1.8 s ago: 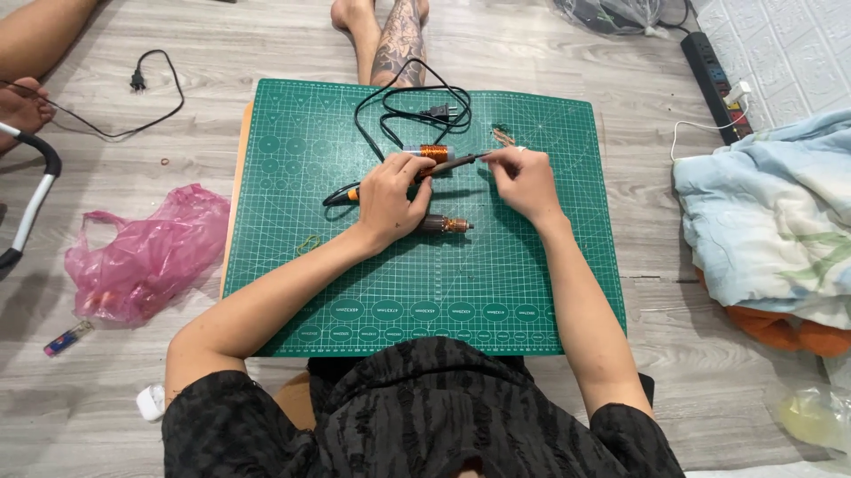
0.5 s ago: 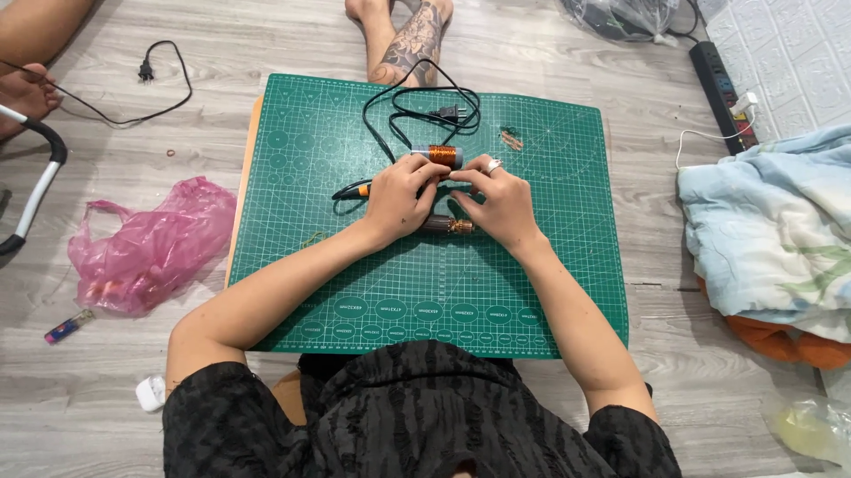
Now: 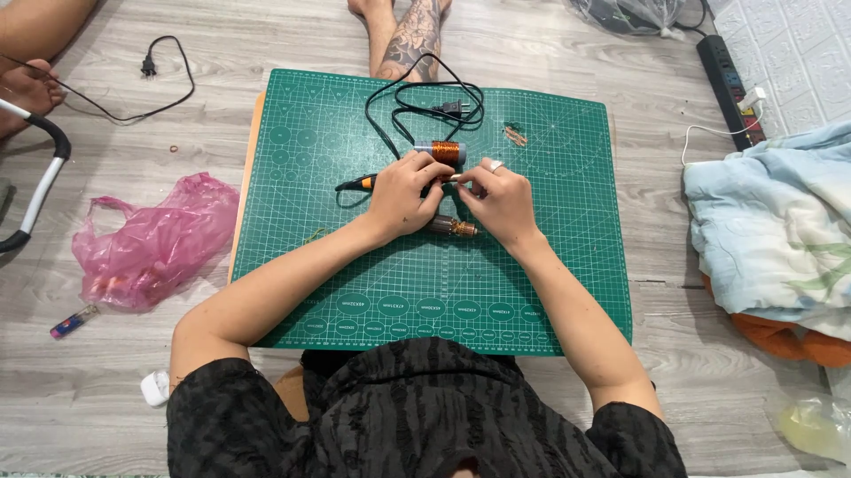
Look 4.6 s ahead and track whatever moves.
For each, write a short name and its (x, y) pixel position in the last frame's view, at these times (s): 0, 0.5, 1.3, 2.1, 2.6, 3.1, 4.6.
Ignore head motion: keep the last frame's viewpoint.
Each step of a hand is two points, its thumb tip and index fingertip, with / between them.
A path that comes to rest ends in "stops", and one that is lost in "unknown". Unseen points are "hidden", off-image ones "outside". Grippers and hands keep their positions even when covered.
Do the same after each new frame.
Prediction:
right hand: (459, 186)/(461, 184) (486, 165)/(489, 168) (530, 173)/(510, 184) (503, 194)/(491, 188) (520, 161)/(512, 160) (528, 152)/(510, 145) (550, 160)/(532, 154)

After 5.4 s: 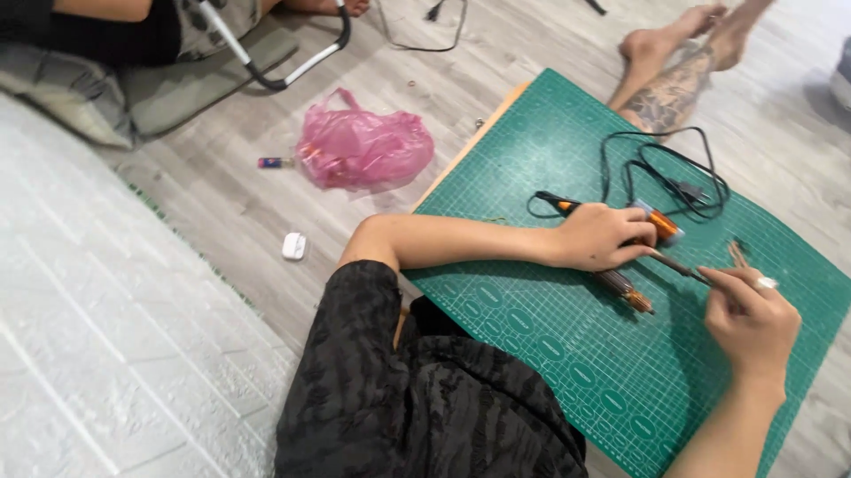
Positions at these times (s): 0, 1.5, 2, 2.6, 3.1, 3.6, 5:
left hand: (650, 250)/(648, 241) (651, 249)/(647, 243) (653, 249)/(647, 242) (653, 253)/(652, 248) (658, 251)/(664, 247) (652, 251)/(658, 250) (649, 254)/(652, 251)
right hand: (726, 290)/(709, 271) (773, 311)/(757, 301) unknown

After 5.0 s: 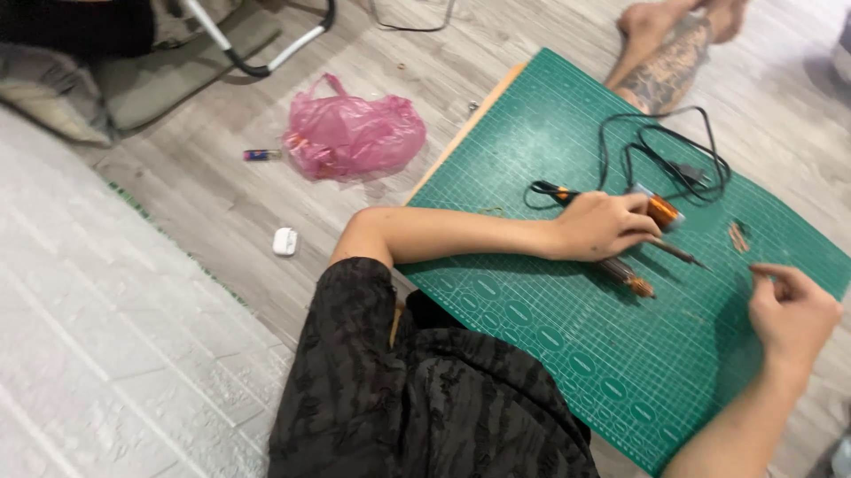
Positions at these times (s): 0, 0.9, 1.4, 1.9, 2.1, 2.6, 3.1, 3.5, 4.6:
left hand: (651, 237)/(654, 234) (666, 236)/(661, 236) (663, 226)/(662, 225) (661, 223)/(661, 219) (657, 226)/(657, 221) (654, 228)/(654, 225) stops
right hand: (767, 278)/(761, 271) (841, 280)/(824, 263) (782, 306)/(764, 288) (835, 288)/(819, 268) outside (844, 307)/(839, 285) outside (850, 320)/(830, 294) (777, 283)/(768, 250)

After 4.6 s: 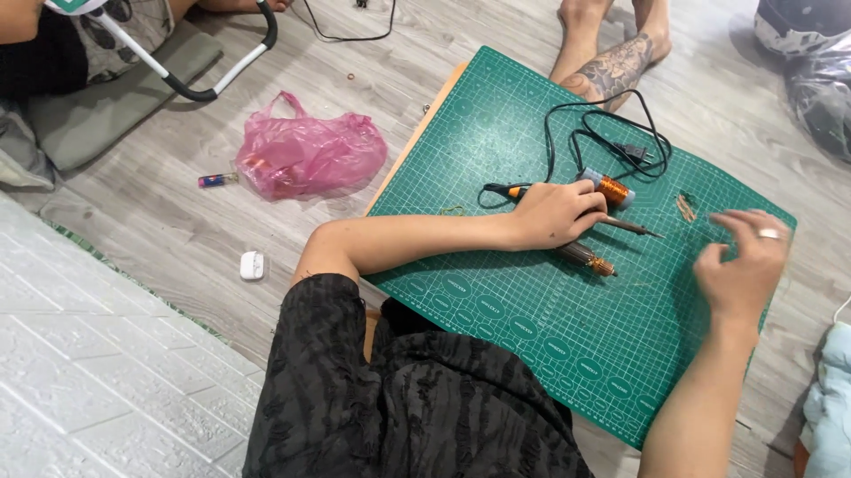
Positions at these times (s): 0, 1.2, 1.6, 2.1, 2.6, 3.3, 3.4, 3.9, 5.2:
right hand: (726, 252)/(713, 222) (695, 230)/(696, 226) (725, 230)/(719, 222) (719, 278)/(696, 259) (784, 248)/(771, 232) (749, 264)/(731, 247) (733, 278)/(716, 257) (808, 269)/(793, 245) (824, 287)/(811, 267)

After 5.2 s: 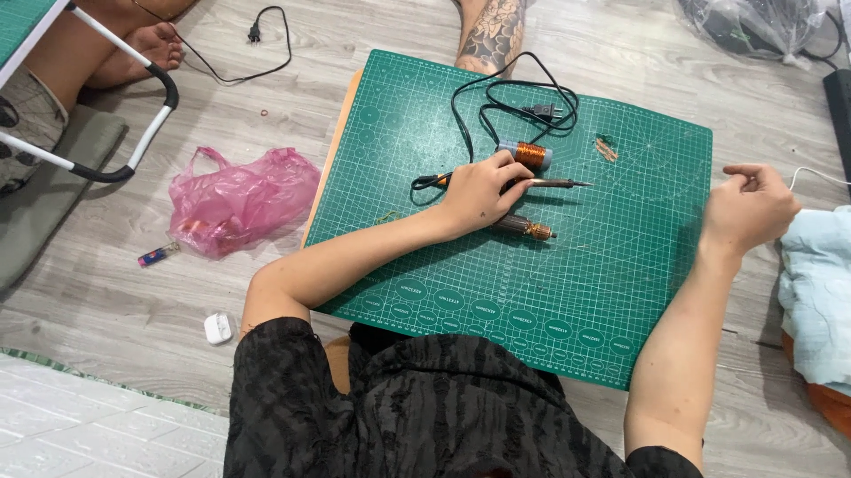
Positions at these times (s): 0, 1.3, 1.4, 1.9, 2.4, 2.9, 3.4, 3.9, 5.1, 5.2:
right hand: (746, 187)/(730, 172) (606, 193)/(605, 188) (616, 178)/(614, 174) (622, 182)/(616, 179) (627, 212)/(623, 207) (685, 165)/(681, 160) (680, 168)/(674, 166) (624, 176)/(609, 168) (627, 185)/(614, 180) (634, 186)/(616, 181)

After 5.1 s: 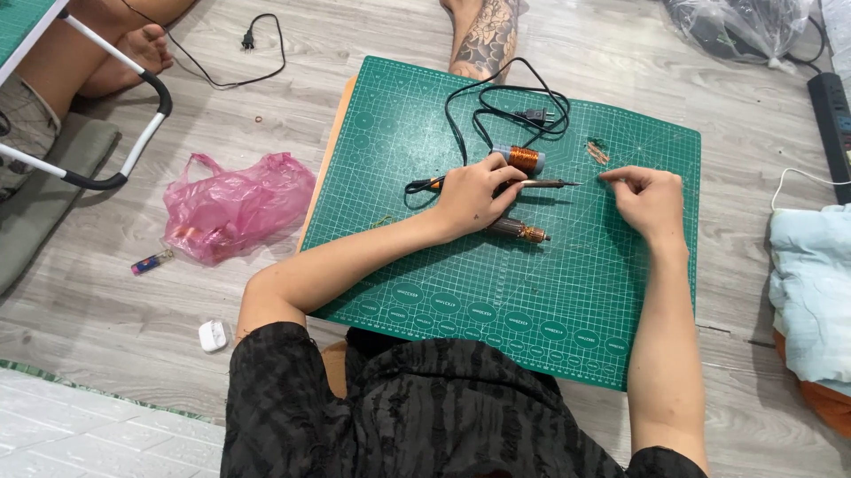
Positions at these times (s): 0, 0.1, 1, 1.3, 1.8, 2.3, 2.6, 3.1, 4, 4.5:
right hand: (618, 185)/(605, 180) (625, 185)/(607, 181) (629, 205)/(609, 198) (670, 177)/(650, 163) (675, 178)/(653, 166) (698, 176)/(679, 161) (642, 213)/(626, 208) (692, 183)/(668, 179) (576, 201)/(577, 202) (603, 175)/(600, 169)

